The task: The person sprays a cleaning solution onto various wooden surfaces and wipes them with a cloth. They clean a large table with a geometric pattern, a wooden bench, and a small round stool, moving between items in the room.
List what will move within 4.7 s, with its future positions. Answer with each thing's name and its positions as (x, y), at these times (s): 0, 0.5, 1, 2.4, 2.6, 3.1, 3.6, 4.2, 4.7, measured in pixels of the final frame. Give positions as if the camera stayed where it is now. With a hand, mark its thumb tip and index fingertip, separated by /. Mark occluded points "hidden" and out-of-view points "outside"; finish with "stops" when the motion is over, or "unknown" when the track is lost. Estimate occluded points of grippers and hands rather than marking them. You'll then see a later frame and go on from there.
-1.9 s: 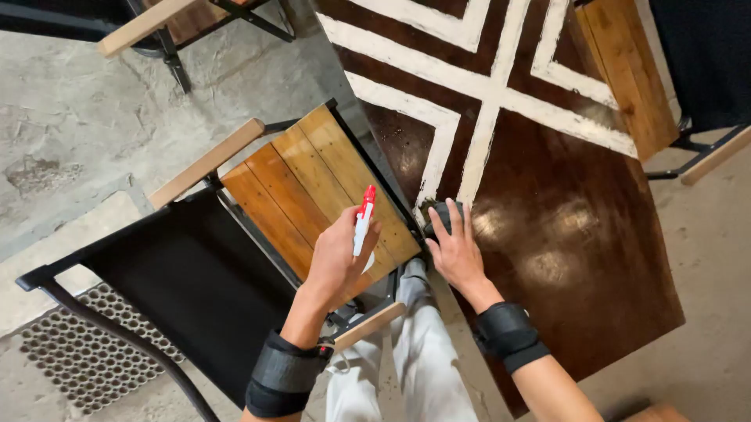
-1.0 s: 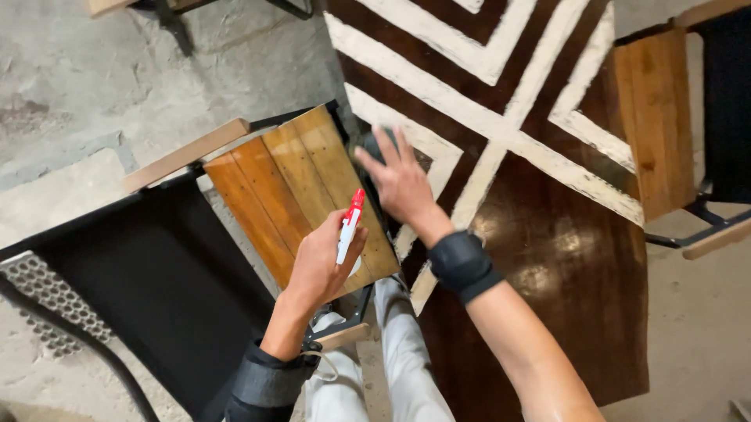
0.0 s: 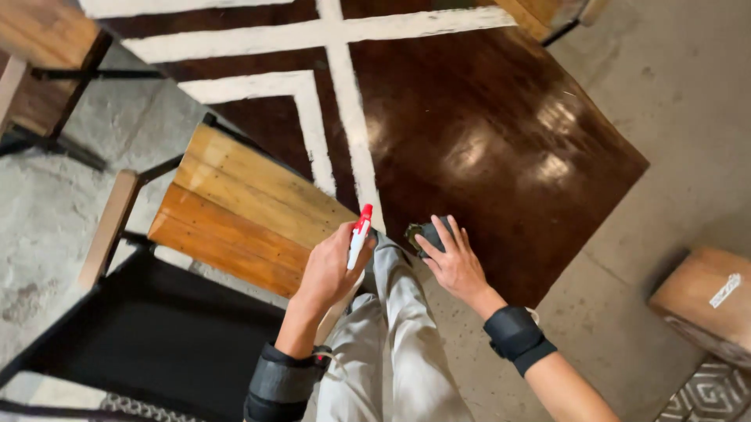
white spray bottle with red nozzle: (358, 243) (349, 240) (276, 193) (258, 118) (267, 105) (295, 100) (265, 146) (290, 149) (321, 61)
dark grey cleaning cloth: (428, 237) (412, 215) (298, 106) (247, 95) (254, 51) outside (274, 79) (325, 137) outside
left hand: (371, 244)/(360, 230) (363, 239)/(350, 227) (288, 186)/(277, 179) (272, 109)/(260, 110) (280, 94)/(270, 96) (309, 85)/(297, 90) (278, 132)/(268, 132) (307, 134)/(296, 130) (337, 49)/(321, 56)
right hand: (426, 261)/(417, 235) (425, 235)/(398, 214) (308, 123)/(278, 107) (252, 115)/(225, 92) (269, 64)/(242, 51) outside (286, 103)/(259, 77) (329, 158)/(313, 153) outside

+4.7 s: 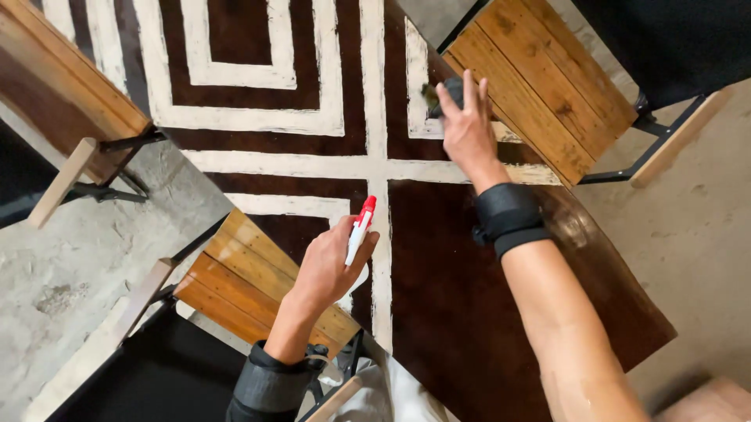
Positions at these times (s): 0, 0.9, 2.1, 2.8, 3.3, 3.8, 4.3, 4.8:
white spray bottle with red nozzle: (357, 240) (274, 225) (273, 207) (237, 270) (260, 223) (217, 269) (217, 379) outside
dark grey cleaning cloth: (447, 96) (365, 70) (414, 36) (263, 215) (403, 67) (305, 120) (328, 288) outside
left hand: (374, 235)/(358, 231) (283, 211)/(277, 208) (283, 192)/(278, 188) (246, 255)/(241, 249) (269, 202)/(262, 207) (221, 244)/(217, 246) (220, 352)/(216, 349) outside
right hand: (445, 115)/(436, 85) (367, 84)/(352, 52) (409, 61)/(396, 28) (263, 246)/(241, 227) (403, 89)/(380, 62) (317, 141)/(288, 113) (354, 305)/(311, 297) outside

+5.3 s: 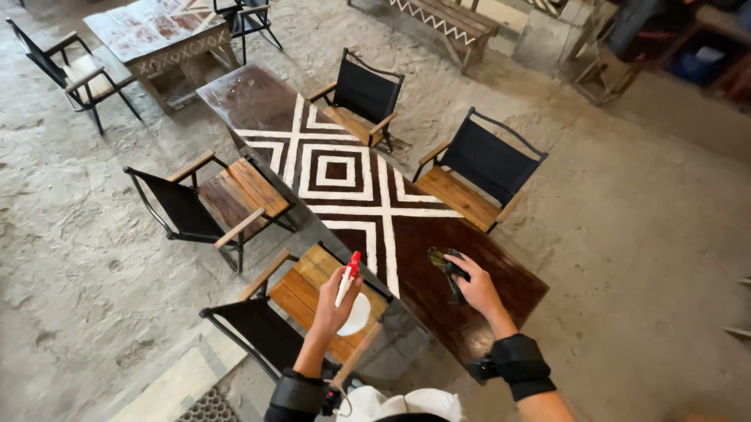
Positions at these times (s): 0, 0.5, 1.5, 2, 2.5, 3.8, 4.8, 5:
white spray bottle with red nozzle: (350, 293) (357, 408) outside outside (6, 309) outside (28, 37) (38, 23)
dark grey cleaning cloth: (449, 267) (464, 363) (274, 410) (236, 391) (187, 267) (110, 128) (111, 66) (111, 59)
left hand: (360, 279)/(356, 275) (368, 393)/(367, 381) outside outside/(105, 416) (21, 292)/(29, 283) (2, 113)/(8, 107) (36, 34)/(42, 34) (44, 21)/(51, 21)
right hand: (453, 277)/(448, 256) (463, 371)/(467, 343) (274, 416)/(294, 391) (232, 391)/(258, 374) (188, 262)/(209, 252) (111, 123)/(127, 120) (104, 58)/(127, 66) (107, 53)/(127, 59)

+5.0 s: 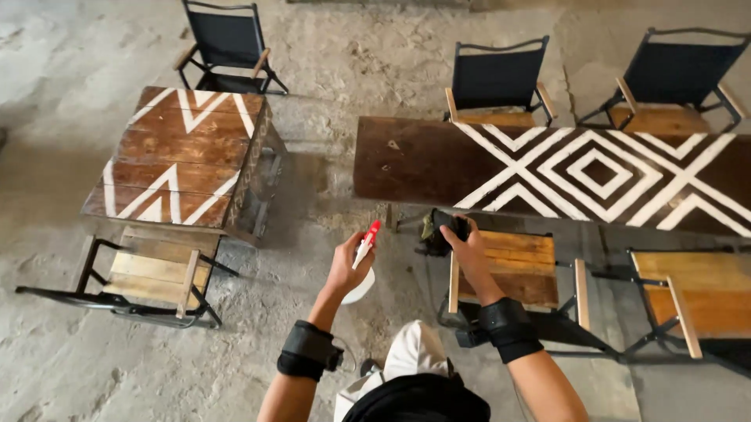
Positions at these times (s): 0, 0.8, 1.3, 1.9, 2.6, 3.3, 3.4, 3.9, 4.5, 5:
white spray bottle with red nozzle: (361, 260) (338, 165) (337, 128) (347, 124) (337, 129) (338, 130) (338, 131) (345, 139) (342, 152) (341, 162)
dark grey cleaning cloth: (442, 232) (404, 163) (392, 149) (388, 140) (373, 112) (384, 115) (371, 113) (388, 165) (378, 131) (381, 169)
left hand: (371, 250)/(371, 243) (346, 156)/(345, 152) (341, 126)/(344, 122) (347, 124)/(351, 122) (336, 129)/(340, 127) (338, 131)/(341, 128) (338, 132)/(341, 129) (344, 140)/(348, 137) (343, 153)/(345, 149) (340, 163)/(343, 160)
right hand: (445, 229)/(456, 219) (406, 158)/(421, 151) (392, 147)/(405, 146) (388, 139)/(401, 137) (368, 117)/(374, 107) (381, 121)/(385, 110) (369, 119)/(372, 108) (388, 173)/(384, 158) (377, 138)/(377, 126) (381, 173)/(381, 167)

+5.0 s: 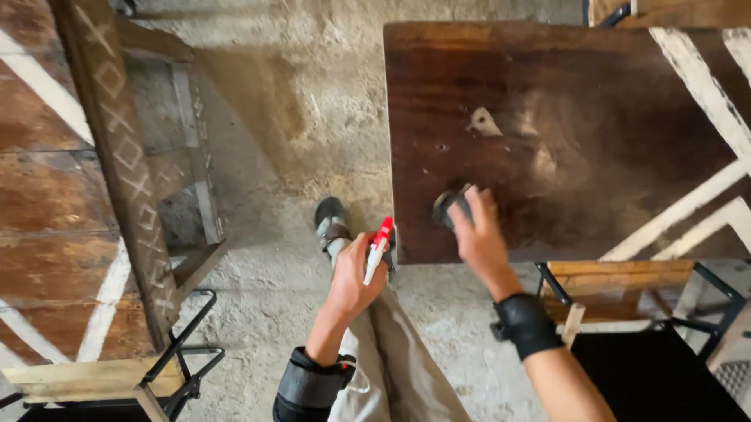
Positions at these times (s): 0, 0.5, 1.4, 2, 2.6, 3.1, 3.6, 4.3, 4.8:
white spray bottle with red nozzle: (377, 252) (374, 275) (373, 333) (417, 321) (471, 307) (561, 288) (588, 261) (585, 252) (569, 207)
dark grey cleaning cloth: (455, 207) (393, 177) (485, 217) (537, 248) (489, 240) (659, 231) (675, 205) (659, 195) (727, 208)
left hand: (379, 263)/(380, 243) (378, 284)/(375, 262) (374, 341)/(376, 319) (419, 331)/(419, 311) (475, 314)/(472, 298) (565, 293)/(564, 274) (590, 269)/(589, 249) (589, 260)/(588, 246) (572, 208)/(575, 195)
right hand: (457, 220)/(454, 203) (394, 201)/(386, 174) (470, 226)/(482, 205) (515, 267)/(517, 250) (463, 259)/(470, 234) (632, 244)/(643, 226) (638, 212)/(674, 192) (638, 216)/(647, 194) (696, 198)/(736, 192)

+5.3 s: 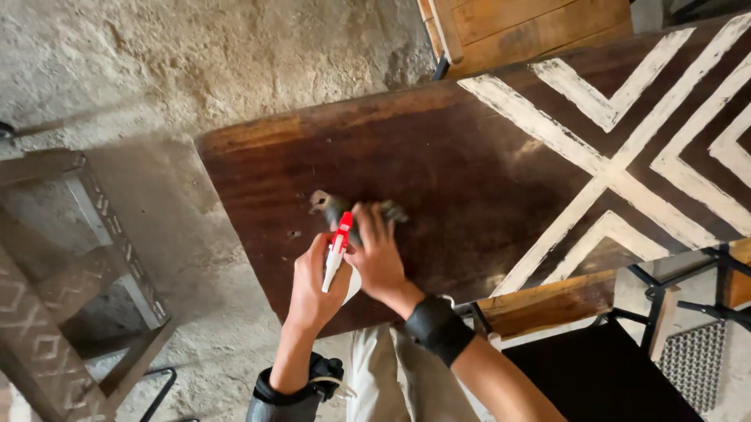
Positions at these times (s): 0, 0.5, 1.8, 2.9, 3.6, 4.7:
white spray bottle with red nozzle: (338, 258) (359, 249) (293, 258) (202, 294) (180, 281) (193, 315)
dark grey cleaning cloth: (356, 218) (576, 154) (482, 145) (342, 119) (314, 131) (210, 142)
left hand: (341, 261)/(340, 241) (359, 255)/(365, 236) (293, 261)/(297, 243) (204, 298)/(204, 276) (183, 286)/(179, 261) (199, 321)/(194, 298)
right hand: (357, 241)/(349, 213) (547, 172)/(574, 147) (453, 160)/(474, 132) (332, 143)/(326, 108) (311, 155)/(300, 121) (230, 172)/(194, 151)

